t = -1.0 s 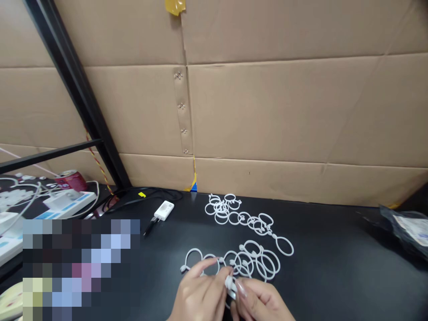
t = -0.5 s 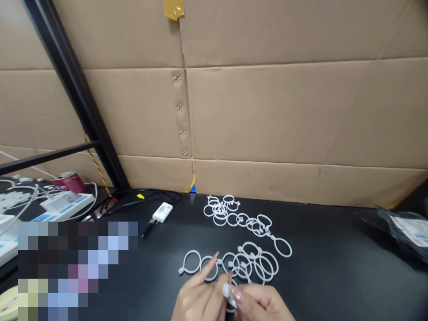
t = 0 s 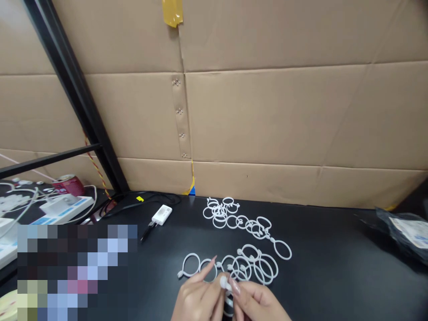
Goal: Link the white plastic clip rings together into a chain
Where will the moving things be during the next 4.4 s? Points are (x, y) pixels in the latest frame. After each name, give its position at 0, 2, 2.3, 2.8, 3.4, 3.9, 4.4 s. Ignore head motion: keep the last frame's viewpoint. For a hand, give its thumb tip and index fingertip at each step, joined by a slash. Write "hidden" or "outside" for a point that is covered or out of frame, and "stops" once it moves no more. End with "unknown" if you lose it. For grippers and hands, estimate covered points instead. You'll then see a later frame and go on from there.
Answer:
white plastic clip ring: (227, 292) (230, 294) (227, 284) (237, 297) stops
white plastic clip ring: (263, 223) (263, 223) (263, 223) (263, 223) (263, 223) (269, 233) (253, 238)
left hand: (222, 282)/(233, 288) (228, 286)/(241, 278) (228, 281)/(237, 266) (216, 266)/(221, 241) (201, 237)/(222, 247) (202, 238)/(227, 250) (206, 241)/(225, 244)
right hand: (231, 278)/(241, 317) (236, 278)/(251, 313) (236, 273)/(239, 305) (244, 262)/(244, 269) (274, 230)/(269, 229) (267, 234)/(273, 238) (257, 242)/(260, 254)

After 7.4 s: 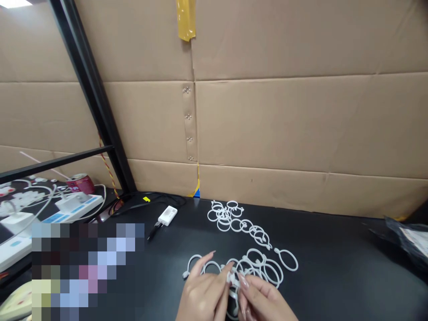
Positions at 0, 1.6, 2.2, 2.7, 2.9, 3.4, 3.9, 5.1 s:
left hand: (222, 280)/(237, 267) (227, 283)/(242, 270) (218, 259)/(229, 247) (209, 241)/(229, 249) (208, 241)/(228, 248) (204, 236)/(228, 241) (211, 247)/(229, 242) (218, 253)/(229, 244)
right hand: (240, 277)/(242, 309) (243, 273)/(243, 306) (246, 272)/(243, 270) (264, 247)/(274, 249) (266, 243)/(273, 248) (272, 233)/(277, 238) (275, 233)/(275, 234) (270, 246)/(269, 247)

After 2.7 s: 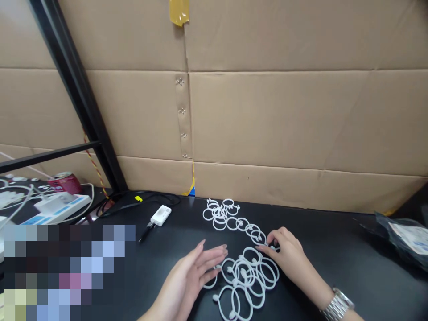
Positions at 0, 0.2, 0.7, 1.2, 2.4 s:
left hand: (204, 243)/(225, 250) (202, 243)/(223, 248) (198, 237)/(223, 241) (206, 248)/(224, 243) (213, 255)/(224, 245)
right hand: (259, 245)/(269, 247) (262, 241)/(268, 246) (268, 232)/(273, 236) (271, 232)/(271, 232) (266, 245)/(264, 245)

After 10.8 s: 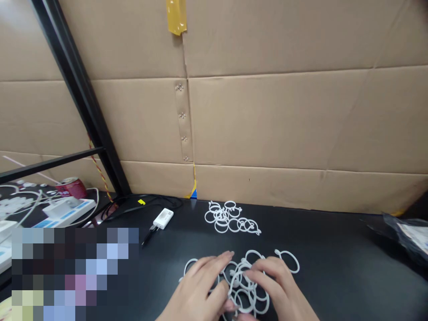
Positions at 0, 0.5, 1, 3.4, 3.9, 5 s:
white plastic clip ring: (251, 226) (251, 226) (251, 226) (251, 226) (251, 226) (268, 246)
left hand: (229, 290)/(225, 288) (229, 285)/(237, 291) (233, 309)/(229, 282) (217, 301)/(232, 277) (217, 270)/(223, 266) (219, 281)/(229, 270)
right hand: (249, 302)/(245, 273) (249, 292)/(238, 289) (251, 302)/(251, 307) (249, 314)/(240, 309) (252, 301)/(242, 253) (270, 237)/(276, 251)

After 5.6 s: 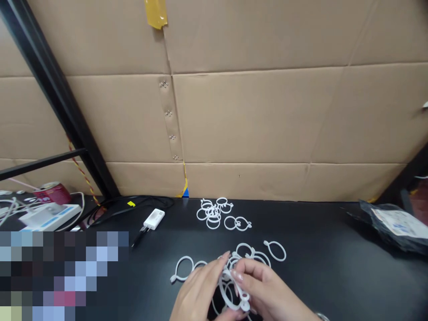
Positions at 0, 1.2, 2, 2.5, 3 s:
white plastic clip ring: (232, 290) (226, 298) (229, 301) stops
left hand: (241, 310)/(229, 260) (232, 312)/(231, 275) outside/(236, 277) (230, 305)/(239, 288) (226, 303)/(241, 281)
right hand: (233, 271)/(239, 284) (241, 289)/(245, 305) (240, 295)/(248, 313) (238, 296)/(247, 305) (239, 300)/(252, 318)

